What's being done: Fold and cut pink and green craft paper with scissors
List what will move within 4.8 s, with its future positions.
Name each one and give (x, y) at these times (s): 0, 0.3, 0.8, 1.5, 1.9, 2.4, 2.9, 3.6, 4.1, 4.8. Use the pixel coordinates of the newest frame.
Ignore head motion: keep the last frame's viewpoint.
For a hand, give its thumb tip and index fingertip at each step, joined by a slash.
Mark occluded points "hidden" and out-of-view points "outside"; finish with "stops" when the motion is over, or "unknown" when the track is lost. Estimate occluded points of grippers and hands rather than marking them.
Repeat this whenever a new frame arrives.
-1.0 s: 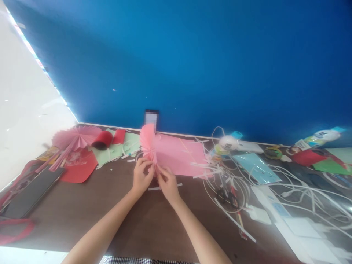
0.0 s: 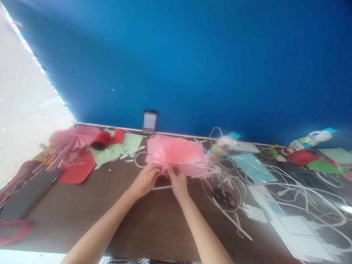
pink pleated paper fan: (172, 153) (163, 156) (162, 159) (162, 153) (160, 151) (162, 152) (162, 154) (164, 152) (164, 150) (151, 141)
left hand: (158, 173)/(162, 172) (146, 163)/(150, 162) (149, 167)/(154, 168) (145, 163)/(144, 164) (145, 163)/(145, 163) (146, 166)/(148, 164) (158, 181)/(159, 176) (161, 155)/(160, 154) (159, 154)/(161, 153) (147, 147)/(151, 143)
right hand: (168, 167)/(168, 167) (159, 175)/(161, 181) (163, 169)/(162, 167) (170, 167)/(171, 164) (170, 168)/(171, 164) (171, 168)/(169, 172) (166, 170)/(166, 172) (166, 172)/(165, 173) (164, 173)/(162, 173) (157, 178)/(152, 177)

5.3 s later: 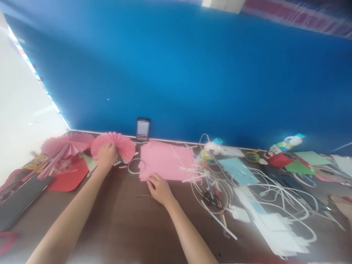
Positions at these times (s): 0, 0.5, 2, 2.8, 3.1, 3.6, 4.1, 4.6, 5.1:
thin white tape roll: (136, 166) (136, 166) (155, 168) (158, 174) (151, 167) (146, 166) (147, 165) stops
left hand: (113, 150)/(114, 148) (117, 146)/(118, 147) (155, 176)/(159, 171) (157, 180)/(161, 178) (153, 174)/(156, 170) (150, 169)/(151, 169) (151, 172)/(153, 172) (151, 172)/(153, 174) (151, 170)/(153, 176)
right hand: (150, 181)/(146, 182) (152, 181)/(149, 183) (161, 172)/(158, 168) (167, 169)/(166, 170) (168, 169)/(167, 169) (164, 170)/(164, 166) (164, 170)/(162, 169) stops

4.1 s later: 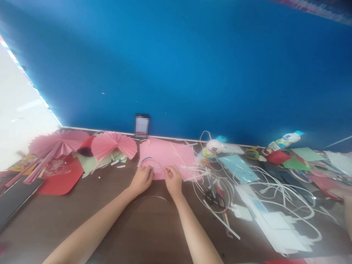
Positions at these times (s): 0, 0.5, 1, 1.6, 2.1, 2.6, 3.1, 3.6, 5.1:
thin white tape roll: (147, 165) (147, 167) (149, 166) (151, 166) (153, 168) (158, 175) (131, 169) (119, 172) (102, 179)
left hand: (152, 172)/(153, 172) (152, 172)/(154, 173) (151, 170)/(154, 176) (153, 171)/(156, 172) (156, 177)/(159, 176) (158, 185)/(162, 183) (137, 172)/(138, 172) (115, 172)/(118, 172) (122, 161)/(123, 162)
right hand: (165, 169)/(163, 169) (165, 169)/(163, 170) (166, 171)/(163, 171) (168, 171)/(165, 171) (166, 169)/(165, 168) (172, 167)/(171, 166) (171, 169)/(168, 168) stops

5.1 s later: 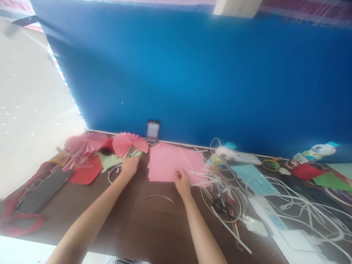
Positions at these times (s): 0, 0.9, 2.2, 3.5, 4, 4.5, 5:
left hand: (134, 161)/(135, 162) (136, 150)/(134, 148) (130, 155)/(132, 153) (158, 174)/(159, 174) (157, 171)/(158, 174) (157, 173)/(160, 175) (158, 173)/(159, 176)
right hand: (176, 172)/(174, 171) (177, 172)/(175, 171) (177, 172)/(175, 171) (180, 171)/(178, 173) (176, 175)/(176, 179) (174, 174)/(178, 178) (171, 176)/(172, 179)

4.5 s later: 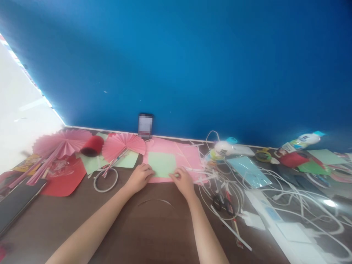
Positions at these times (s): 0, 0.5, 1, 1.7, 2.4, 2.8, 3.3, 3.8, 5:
light green paper sheet: (162, 164) (162, 164) (161, 163) (162, 163) (162, 164) (162, 164) (164, 171) (83, 148) (36, 162)
large pink paper sheet: (179, 160) (179, 160) (179, 160) (179, 160) (179, 160) (179, 160) (179, 160) (179, 160) (174, 166)
left hand: (152, 174)/(155, 175) (153, 174)/(154, 177) (153, 173)/(150, 175) (152, 171)/(147, 174) (151, 171)/(146, 174) (151, 170)/(146, 173) (147, 168)/(147, 165) (73, 153)/(61, 145) (145, 170)/(141, 155)
right hand: (171, 174)/(175, 177) (168, 176)/(168, 179) (169, 175)/(170, 178) (169, 173)/(174, 178) (171, 172)/(175, 177) (172, 173)/(175, 176) (183, 171)/(181, 170) (170, 170)/(174, 163) (185, 173)/(179, 175)

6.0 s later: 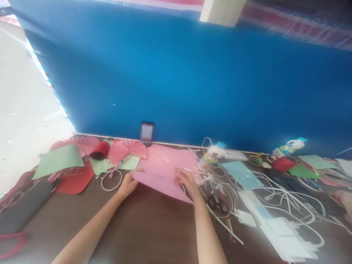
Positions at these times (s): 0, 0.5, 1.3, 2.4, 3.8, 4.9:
thin white tape roll: (112, 180) (112, 180) (112, 180) (157, 182) (156, 176) (143, 174)
large pink paper sheet: (162, 183) (166, 185) (166, 196) (170, 176) stops
left hand: (139, 178)/(145, 173) (144, 181)/(149, 175) (146, 182)/(155, 176) (152, 187)/(156, 188) (151, 183)/(153, 183) (147, 181)/(150, 177)
right hand: (178, 173)/(175, 170) (181, 172)/(180, 171) (173, 181)/(170, 177) (163, 180)/(157, 173) (175, 173)/(178, 163) (165, 177)/(163, 178)

